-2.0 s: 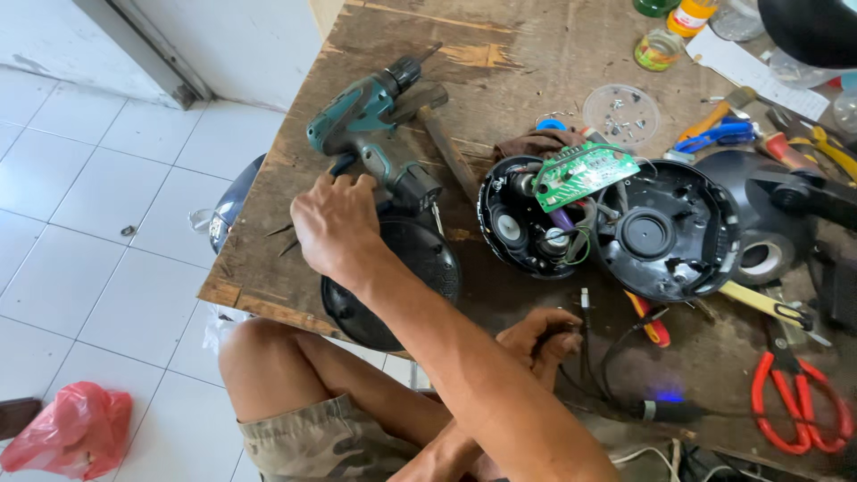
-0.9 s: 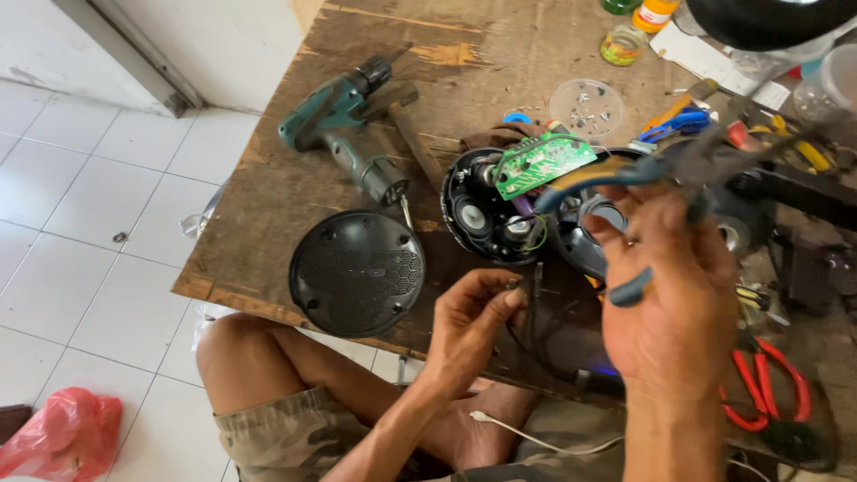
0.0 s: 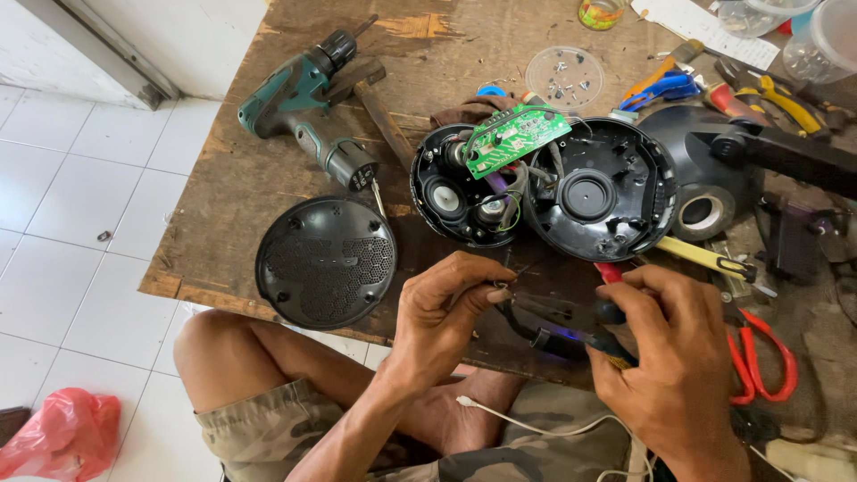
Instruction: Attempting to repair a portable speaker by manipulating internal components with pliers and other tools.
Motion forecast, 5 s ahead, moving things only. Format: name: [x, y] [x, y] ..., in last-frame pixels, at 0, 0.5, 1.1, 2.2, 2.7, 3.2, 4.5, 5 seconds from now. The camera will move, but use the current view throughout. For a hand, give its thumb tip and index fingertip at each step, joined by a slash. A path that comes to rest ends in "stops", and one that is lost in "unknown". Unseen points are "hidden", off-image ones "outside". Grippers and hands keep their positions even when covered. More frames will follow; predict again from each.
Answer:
blue and yellow needle-nose pliers: [596, 328] [582, 316] [587, 305] [609, 310] stops
black-framed eyeglasses: [833, 260] [833, 260] [833, 260] [849, 264] [812, 306] [606, 347] [528, 417] hidden
left hand: [506, 293]/[513, 287] [496, 289]/[503, 279] [486, 286]/[490, 273] [471, 295]/[449, 240] [510, 313]/[497, 256] [517, 334]/[542, 310] [427, 342]/[327, 302] unknown
right hand: [601, 340]/[606, 297] [586, 334]/[588, 294] [584, 318]/[603, 283] outside [856, 404]/outside [694, 406]/[695, 389] unknown

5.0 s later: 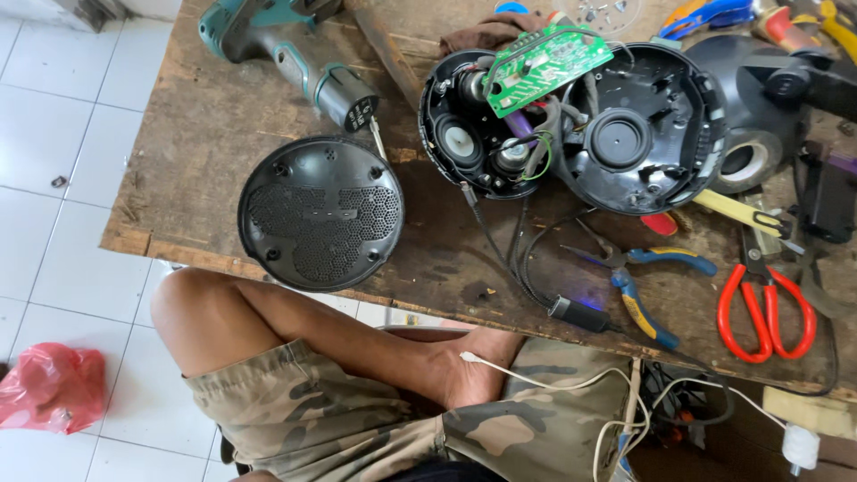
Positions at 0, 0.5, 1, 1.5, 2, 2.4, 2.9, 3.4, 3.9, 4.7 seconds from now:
blue and yellow needle-nose pliers: [625, 272] [625, 272] [612, 274] [693, 285] [612, 298] [612, 298] [606, 299] [620, 276] [624, 274] [629, 275]
black multi-plug charging cable: [546, 301] [546, 301] [536, 306] [536, 311] [540, 312] [541, 310] [545, 324] [545, 332] stops

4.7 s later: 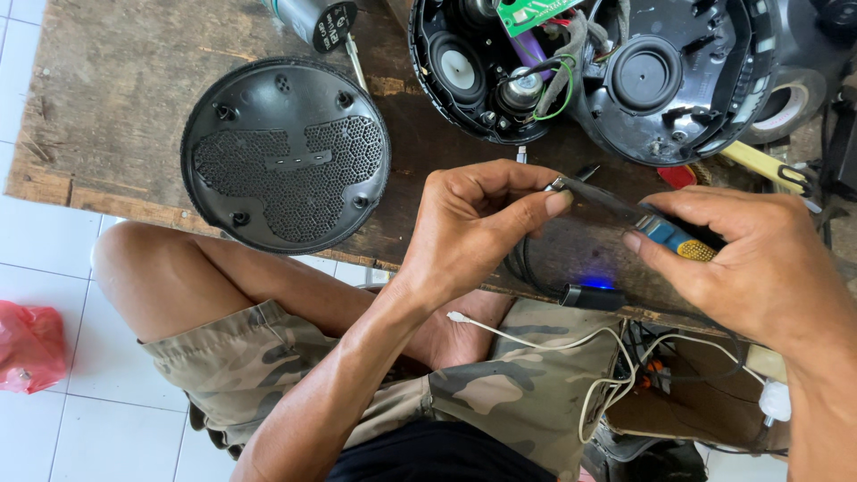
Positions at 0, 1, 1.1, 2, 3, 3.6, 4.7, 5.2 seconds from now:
blue and yellow needle-nose pliers: [656, 226] [680, 220] [684, 224] [683, 257] [559, 341] [523, 319] [525, 316] [514, 323]
black multi-plug charging cable: [554, 292] [559, 292] [559, 291] [563, 288] [609, 273] [603, 268] [605, 268] [611, 269]
left hand: [564, 206]/[566, 196] [567, 210]/[571, 190] [562, 215]/[564, 189] [553, 236]/[563, 223] [567, 242]/[541, 226] [529, 230]/[546, 228] [526, 235]/[544, 237] [544, 236]/[546, 232]
right hand: [635, 251]/[649, 209] [648, 241]/[670, 195] [650, 245]/[671, 202] [655, 265]/[684, 235] [556, 386]/[517, 351] [518, 343]/[484, 332] [515, 339]/[489, 341] [503, 353]/[476, 341]

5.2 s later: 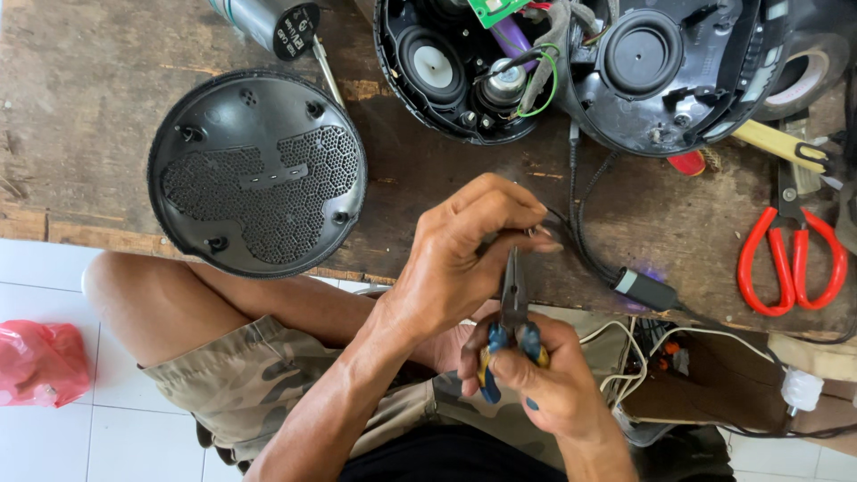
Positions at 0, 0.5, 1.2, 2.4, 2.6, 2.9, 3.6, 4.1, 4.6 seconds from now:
blue and yellow needle-nose pliers: [510, 333] [701, 310] outside stops
black multi-plug charging cable: [609, 273] [608, 276] [644, 292] [774, 225] [808, 293] [803, 283] [688, 97] [778, 175] [671, 267]
black domed speaker shell with silver badge: [674, 58] [674, 58] [674, 58] outside outside outside outside [717, 7] [714, 66]
left hand: [537, 240]/[537, 237] [542, 231]/[542, 216] [581, 210]/[580, 210] [569, 75]/[548, 58] [556, 100]/[542, 78] [562, 119]/[546, 91] [605, 135]/[586, 102] [643, 147]/[613, 154] [634, 177]/[638, 164]
right hand: [499, 366]/[473, 351] [667, 323]/[653, 311] [689, 208]/[699, 170] [710, 166]/[724, 146] [695, 118]/[700, 108] [684, 100]/[686, 100] [678, 103]/[674, 110] [707, 148]/[756, 89] [686, 188]/[679, 175]

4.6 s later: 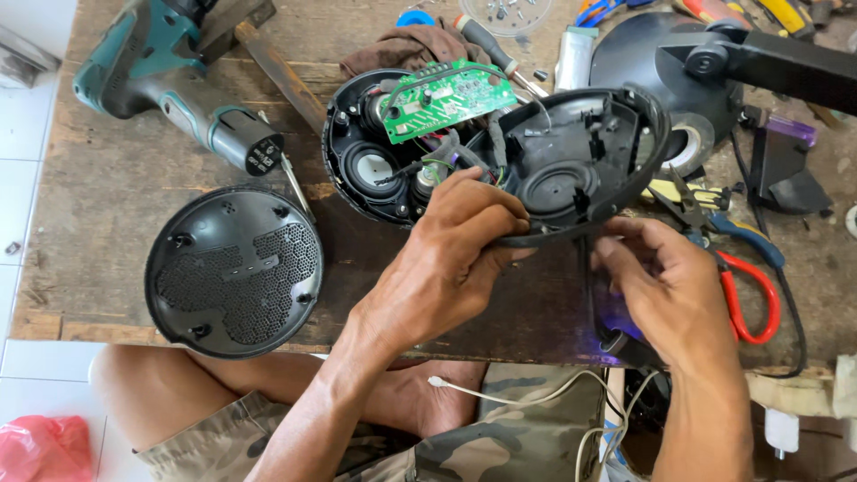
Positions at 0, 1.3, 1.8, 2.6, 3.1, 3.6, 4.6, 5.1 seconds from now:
black multi-plug charging cable: [603, 321] [584, 332] [584, 332] [579, 297] [565, 199] [567, 200] [632, 296] [632, 296]
black domed speaker shell with silver badge: [573, 166] [559, 193] [559, 193] [575, 170] [548, 133] [556, 130] [567, 118] [574, 125]
left hand: [528, 255]/[527, 244] [443, 305]/[450, 277] [449, 315]/[457, 287] [517, 255]/[524, 231] [517, 231]/[488, 225] [528, 231]/[498, 235] [540, 223]/[529, 200] [548, 220]/[538, 194]
right hand: [605, 250]/[600, 238] [682, 303]/[690, 277] [526, 443]/[517, 423] [594, 347]/[589, 324] [552, 212]/[555, 206] [558, 207]/[554, 210] [599, 162]/[618, 66] [644, 157]/[647, 117]

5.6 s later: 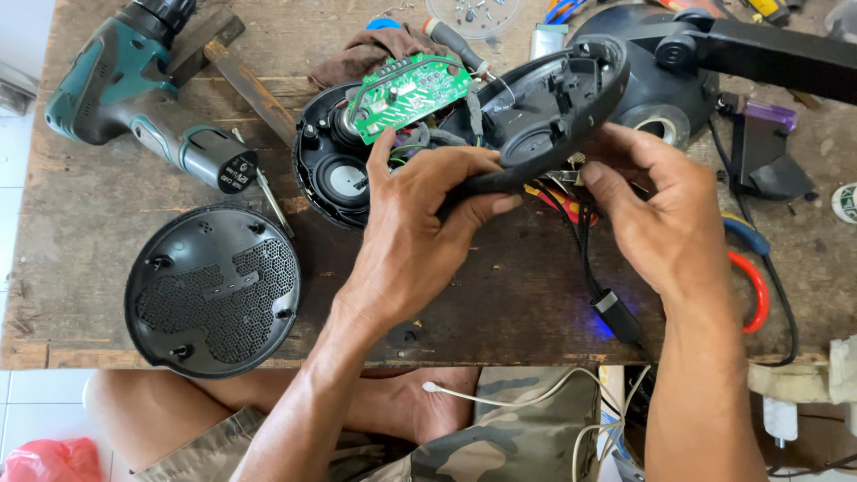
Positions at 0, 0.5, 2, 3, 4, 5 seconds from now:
black multi-plug charging cable: [596, 291] [532, 170] [553, 186] [561, 145] [502, 128] [502, 128]
black domed speaker shell with silver badge: [542, 118] [530, 101] [487, 83] [447, 97] [435, 108] [448, 118]
left hand: [510, 210]/[504, 185] [500, 188]/[454, 202] [469, 82]/[446, 109] [406, 92]/[397, 65] [371, 150]/[370, 111] [385, 174]/[359, 143]
right hand: [588, 178]/[590, 135] [531, 182]/[529, 182] [522, 190]/[519, 183] [537, 155]/[523, 129] [488, 164]/[507, 88] [358, 87]/[394, 73]

